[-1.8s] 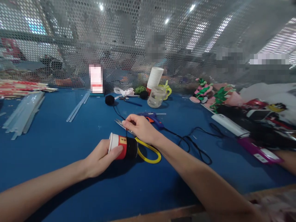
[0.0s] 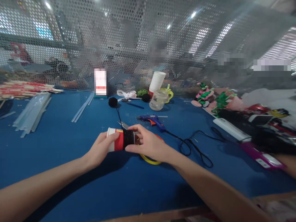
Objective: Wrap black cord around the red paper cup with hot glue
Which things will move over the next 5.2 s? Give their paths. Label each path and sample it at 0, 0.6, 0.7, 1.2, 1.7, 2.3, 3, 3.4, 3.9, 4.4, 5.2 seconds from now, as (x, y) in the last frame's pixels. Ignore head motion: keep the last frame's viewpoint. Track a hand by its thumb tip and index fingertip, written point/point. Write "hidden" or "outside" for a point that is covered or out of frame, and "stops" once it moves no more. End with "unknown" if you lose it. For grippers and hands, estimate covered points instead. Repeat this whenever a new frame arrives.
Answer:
blue hot glue gun: (154, 120) (154, 120) (154, 120) (153, 118) (158, 113) (149, 134) (149, 141) (147, 143) (146, 147) (146, 149) (147, 144)
left hand: (120, 133)/(123, 140) (122, 130)/(126, 139) (123, 131)/(125, 140) (123, 137)/(115, 146) (121, 136)/(112, 146) (119, 132)/(111, 142) (119, 131)/(114, 142) (119, 130)/(118, 140) (119, 129)/(119, 139) (119, 129)/(119, 138) (118, 132)/(119, 141)
right hand: (126, 148)/(127, 131) (129, 156)/(127, 137) (127, 157)/(125, 139) (153, 120)/(155, 120) (153, 123)/(153, 124) (144, 142)/(146, 148) (145, 146)/(151, 153) (144, 147)/(146, 152) (144, 150)/(148, 155) (145, 153)/(148, 157) (145, 149)/(148, 154)

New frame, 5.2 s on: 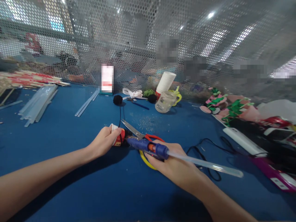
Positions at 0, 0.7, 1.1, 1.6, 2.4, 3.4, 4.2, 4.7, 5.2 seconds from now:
blue hot glue gun: (151, 147) (151, 150) (148, 153) (154, 141) (151, 137) (150, 149) (153, 139) (157, 121) (160, 121)
left hand: (121, 130)/(121, 140) (121, 129)/(119, 139) (120, 129)/(120, 139) (122, 132)/(114, 143) (122, 134)/(114, 144) (120, 130)/(122, 139) (122, 132)/(113, 142) stops
right hand: (148, 152)/(151, 157) (148, 154)/(151, 159) (149, 157)/(150, 162) (149, 145)/(152, 152) (148, 143)/(154, 152) (148, 154)/(151, 160) (149, 144)/(152, 150) (151, 131)/(154, 128) (160, 121)/(165, 128)

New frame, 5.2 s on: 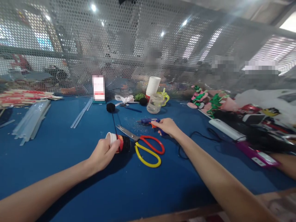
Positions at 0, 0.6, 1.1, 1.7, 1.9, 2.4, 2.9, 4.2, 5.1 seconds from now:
red and white paper cup: (120, 143) (120, 144) (123, 150) (129, 154) (130, 155) (131, 157) (130, 158) (125, 151) (122, 145)
blue hot glue gun: (152, 123) (159, 125) (159, 125) (159, 125) (159, 125) (159, 125) (159, 125) (159, 125) (156, 121)
ball of black cord: (111, 107) (111, 108) (117, 113) (119, 112) (119, 112) (120, 111) (120, 111) (117, 112) (117, 112)
left hand: (118, 140)/(112, 150) (119, 141)/(113, 153) (125, 140)/(127, 146) (128, 149)/(126, 161) (129, 152)/(124, 165) (128, 159)/(120, 171) (126, 162)/(122, 175) (130, 148)/(127, 154) (122, 136)/(124, 145)
right hand: (152, 123)/(157, 128) (114, 124)/(116, 129) (137, 121)/(138, 127) (134, 124)/(135, 130) (132, 126)/(134, 133) (130, 132)/(132, 139) (128, 138)/(131, 145) (126, 160)/(121, 137) (154, 129)/(153, 127)

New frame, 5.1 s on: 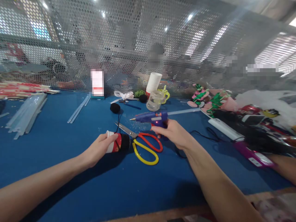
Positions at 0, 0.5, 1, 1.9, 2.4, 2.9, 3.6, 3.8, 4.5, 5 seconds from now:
blue hot glue gun: (155, 118) (146, 136) (145, 139) (146, 141) (145, 142) (145, 143) (143, 146) (142, 147) (147, 141) (147, 141)
left hand: (119, 133)/(121, 142) (118, 130)/(119, 141) (119, 132)/(121, 141) (119, 132)/(120, 142) (118, 132)/(120, 141) (118, 130)/(120, 138) (118, 129)/(120, 135) (118, 128)/(119, 135) (119, 132)/(121, 141) (119, 132)/(122, 141)
right hand: (153, 127)/(152, 125) (143, 143)/(144, 149) (142, 144)/(145, 151) (142, 147)/(145, 153) (143, 148)/(142, 151) (143, 148)/(143, 152) (143, 151)/(143, 154) (142, 152)/(144, 157) (144, 147)/(150, 154) (143, 146)/(149, 153)

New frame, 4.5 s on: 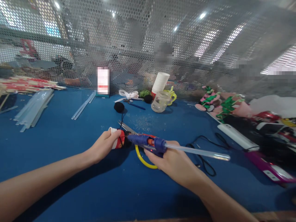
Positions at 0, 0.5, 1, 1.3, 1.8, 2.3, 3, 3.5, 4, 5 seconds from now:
right hand: (147, 149)/(153, 157) (146, 148)/(152, 156) (147, 147)/(153, 156) (147, 146)/(146, 151) (147, 145)/(149, 153) (147, 145)/(149, 152) (147, 147)/(148, 153) (146, 146)/(149, 153) (147, 151)/(148, 154) (148, 154)/(147, 156)

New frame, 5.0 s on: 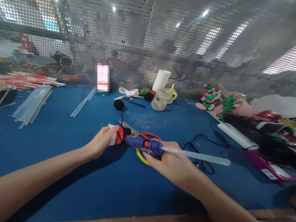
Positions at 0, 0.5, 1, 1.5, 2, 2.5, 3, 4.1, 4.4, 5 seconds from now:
red and white paper cup: (119, 135) (120, 136) (120, 137) (121, 138) (120, 136) (120, 137) (122, 138) (120, 140) (125, 143) (126, 145)
blue hot glue gun: (147, 145) (150, 140) (151, 138) (147, 134) (155, 132) (158, 114) hidden hidden (163, 122) (163, 122)
left hand: (121, 126)/(124, 133) (121, 128)/(125, 138) (122, 129)/(122, 140) (122, 131)/(116, 142) (120, 130)/(121, 140) (120, 132)/(121, 142) (122, 135)/(121, 143) (121, 127)/(120, 136) (124, 133)/(119, 144) (125, 139)/(119, 152)
right hand: (147, 151)/(146, 153) (146, 145)/(149, 151) (147, 145)/(150, 153) (144, 141)/(146, 148) (148, 141)/(152, 148) (157, 116)/(158, 124) (139, 117)/(144, 127) (133, 110)/(133, 117) (130, 114)/(130, 120) (125, 120)/(127, 127)

